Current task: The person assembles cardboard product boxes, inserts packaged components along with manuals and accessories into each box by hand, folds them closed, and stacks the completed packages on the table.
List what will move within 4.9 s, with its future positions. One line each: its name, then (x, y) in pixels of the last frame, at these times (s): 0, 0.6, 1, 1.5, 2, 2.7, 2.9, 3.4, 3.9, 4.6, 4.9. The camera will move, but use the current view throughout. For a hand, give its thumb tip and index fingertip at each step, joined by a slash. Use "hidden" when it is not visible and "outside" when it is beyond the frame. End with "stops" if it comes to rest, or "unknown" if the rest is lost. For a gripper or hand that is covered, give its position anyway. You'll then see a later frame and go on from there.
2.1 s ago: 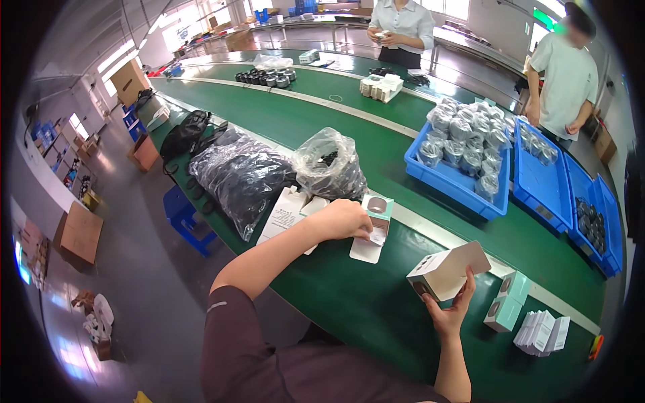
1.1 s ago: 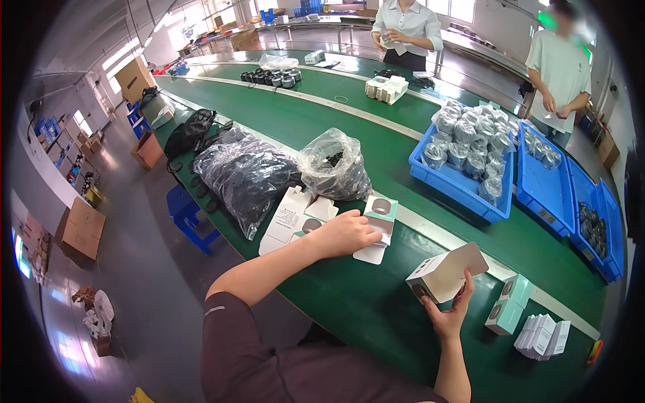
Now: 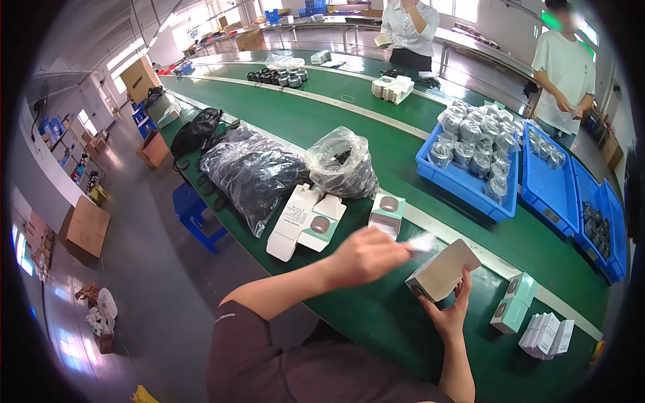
mint and white product box: (440, 273) (440, 274) (448, 272) (440, 270) (436, 270) (434, 269) (436, 271) (444, 261) (444, 265) (448, 268) (452, 266)
plastic-wrapped round speaker: (440, 154) (440, 154) (440, 154) (440, 154) (440, 154) (444, 163) (465, 150) (443, 284) (444, 274) (446, 276) (448, 277)
small white folded manual: (421, 244) (427, 258) (431, 266) (434, 274) (431, 275) (429, 274) (432, 276) hidden hidden hidden hidden
left hand: (396, 261)/(407, 255) (409, 288)/(410, 288) (428, 293)/(425, 291) (367, 138)/(362, 141) (449, 166)/(446, 151) (442, 178)/(438, 148) (462, 167)/(460, 135) (429, 297)/(447, 272) (431, 291)/(445, 257) (436, 286)/(443, 259) (436, 286)/(441, 261)
right hand: (423, 300)/(465, 266) (418, 298)/(454, 267) (426, 297)/(464, 267) (425, 297)/(457, 264) (423, 295)/(454, 263) (422, 295)/(452, 262) (422, 298)/(453, 265) (428, 294)/(455, 260) (425, 294)/(454, 265) (426, 295)/(454, 271) (428, 295)/(456, 271)

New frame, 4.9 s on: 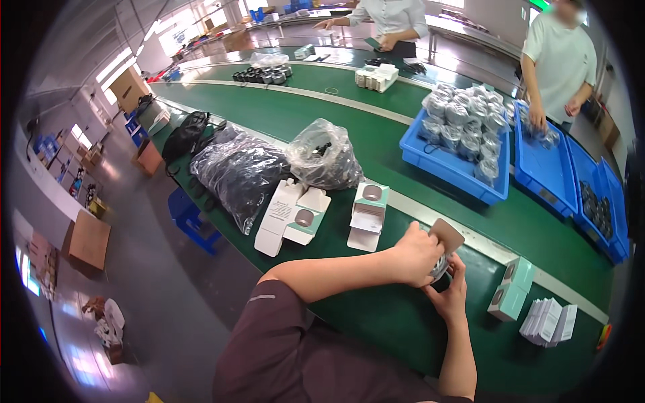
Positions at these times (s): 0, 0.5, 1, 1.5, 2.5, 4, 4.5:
mint and white product box: (443, 254) (443, 256) (443, 256) (443, 255) (429, 257) stops
plastic-wrapped round speaker: (439, 266) (439, 269) (439, 268) (439, 267) (425, 263) stops
left hand: (428, 275)/(431, 250) (431, 275)/(428, 250) (431, 276)/(432, 249) (428, 275)/(430, 248) (330, 149)/(324, 149) (312, 123)/(311, 118) (425, 247)/(428, 241)
right hand: (421, 285)/(448, 259) (423, 285)/(450, 255) (424, 285)/(449, 255) (422, 284)/(448, 254) (418, 283)/(447, 255) (418, 280)/(449, 254) (422, 270)/(449, 246)

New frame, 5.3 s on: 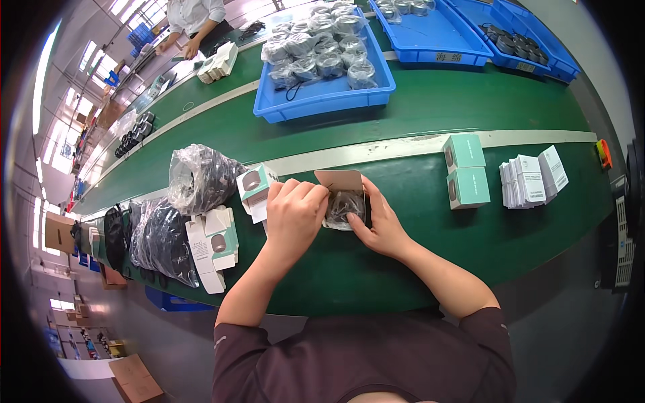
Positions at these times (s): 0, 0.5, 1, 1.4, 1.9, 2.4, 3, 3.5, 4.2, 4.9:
mint and white product box: (344, 199) (345, 200) (347, 199) (344, 200) (346, 201) (345, 200) (348, 197) (351, 194) (348, 198) (349, 214)
left hand: (326, 196)/(324, 195) (327, 196)/(324, 193) (330, 201)/(326, 196) (326, 206)/(324, 204) (324, 202)/(327, 198) (327, 192)/(324, 185) (328, 199)/(327, 193) (335, 213)/(329, 190) (337, 221)/(317, 192) (343, 236)/(341, 210)
right hand: (351, 216)/(361, 173) (352, 218)/(361, 175) (352, 218)/(361, 175) (351, 218)/(360, 174) (350, 219)/(358, 176) (350, 219)/(358, 176) (352, 217)/(361, 177) (354, 216)/(363, 176) (363, 213)/(360, 175) (360, 233)/(352, 201)

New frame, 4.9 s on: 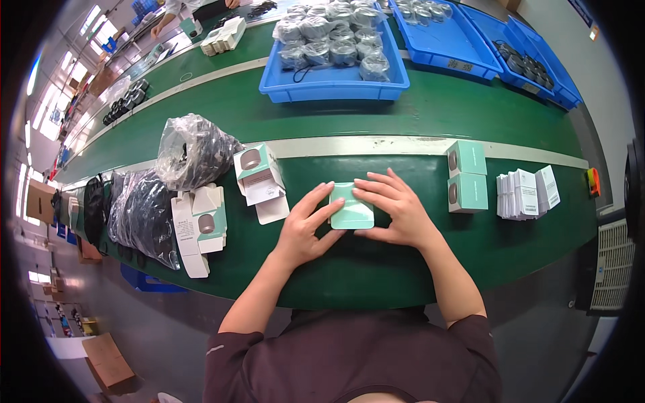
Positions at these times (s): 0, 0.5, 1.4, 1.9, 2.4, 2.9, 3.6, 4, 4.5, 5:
mint and white product box: (351, 206) (348, 206) (343, 204) (362, 217) (462, 240) (463, 234) (464, 227) (477, 234) stops
left hand: (341, 228)/(343, 200) (339, 231)/(341, 208) (333, 228)/(336, 211) (344, 238)/(347, 201) (354, 235)/(362, 216) (342, 240)/(347, 232) (206, 218)/(178, 216) (206, 214)/(175, 212) (208, 214)/(182, 216) (211, 212)/(182, 208)
right hand: (359, 226)/(356, 192) (353, 234)/(343, 203) (358, 223)/(341, 199) (358, 238)/(364, 211) (450, 245)/(473, 229) (447, 215)/(461, 183) (452, 203)/(466, 178) (415, 207)/(416, 187) (371, 223)/(367, 205) (375, 225)/(369, 209)

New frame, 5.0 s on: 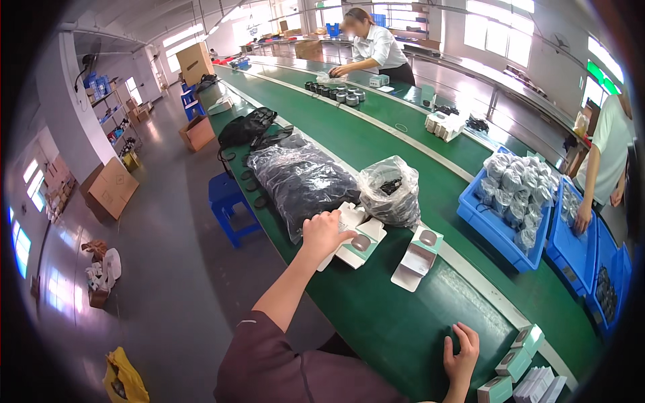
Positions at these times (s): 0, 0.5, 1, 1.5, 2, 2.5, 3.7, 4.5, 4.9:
mint and white product box: (349, 236) (350, 235) (351, 234) (346, 234) (348, 236) (356, 220) (474, 325) stops
left hand: (356, 237)/(336, 212) (354, 230)/(336, 205) (352, 227)/(336, 204) (344, 219)/(331, 208) (337, 211)/(339, 211) (330, 191)/(335, 192) (475, 304)/(482, 284) (466, 328)/(482, 302) (466, 327)/(481, 300)

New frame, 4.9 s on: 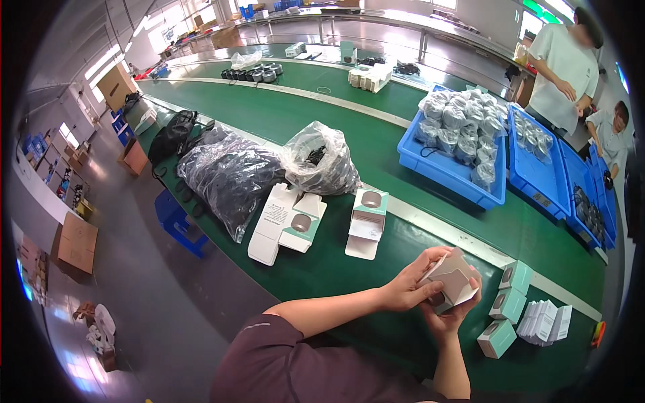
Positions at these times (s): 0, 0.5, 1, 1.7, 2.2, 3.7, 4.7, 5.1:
mint and white product box: (448, 280) (444, 290) (440, 291) (448, 282) (462, 259) (448, 266) (453, 263) (454, 261)
left hand: (440, 286)/(450, 254) (441, 297)/(447, 278) (437, 282)/(434, 277) (436, 300)/(449, 271) (447, 278)/(444, 242) (361, 245)/(368, 226) (365, 229)/(362, 229) (365, 232)/(363, 233)
right hand: (416, 304)/(470, 281) (421, 297)/(460, 279) (422, 295)/(449, 286) (428, 294)/(473, 267) (448, 292)/(475, 265) (423, 294)/(473, 265) (430, 293)/(476, 263) (433, 290)/(478, 259)

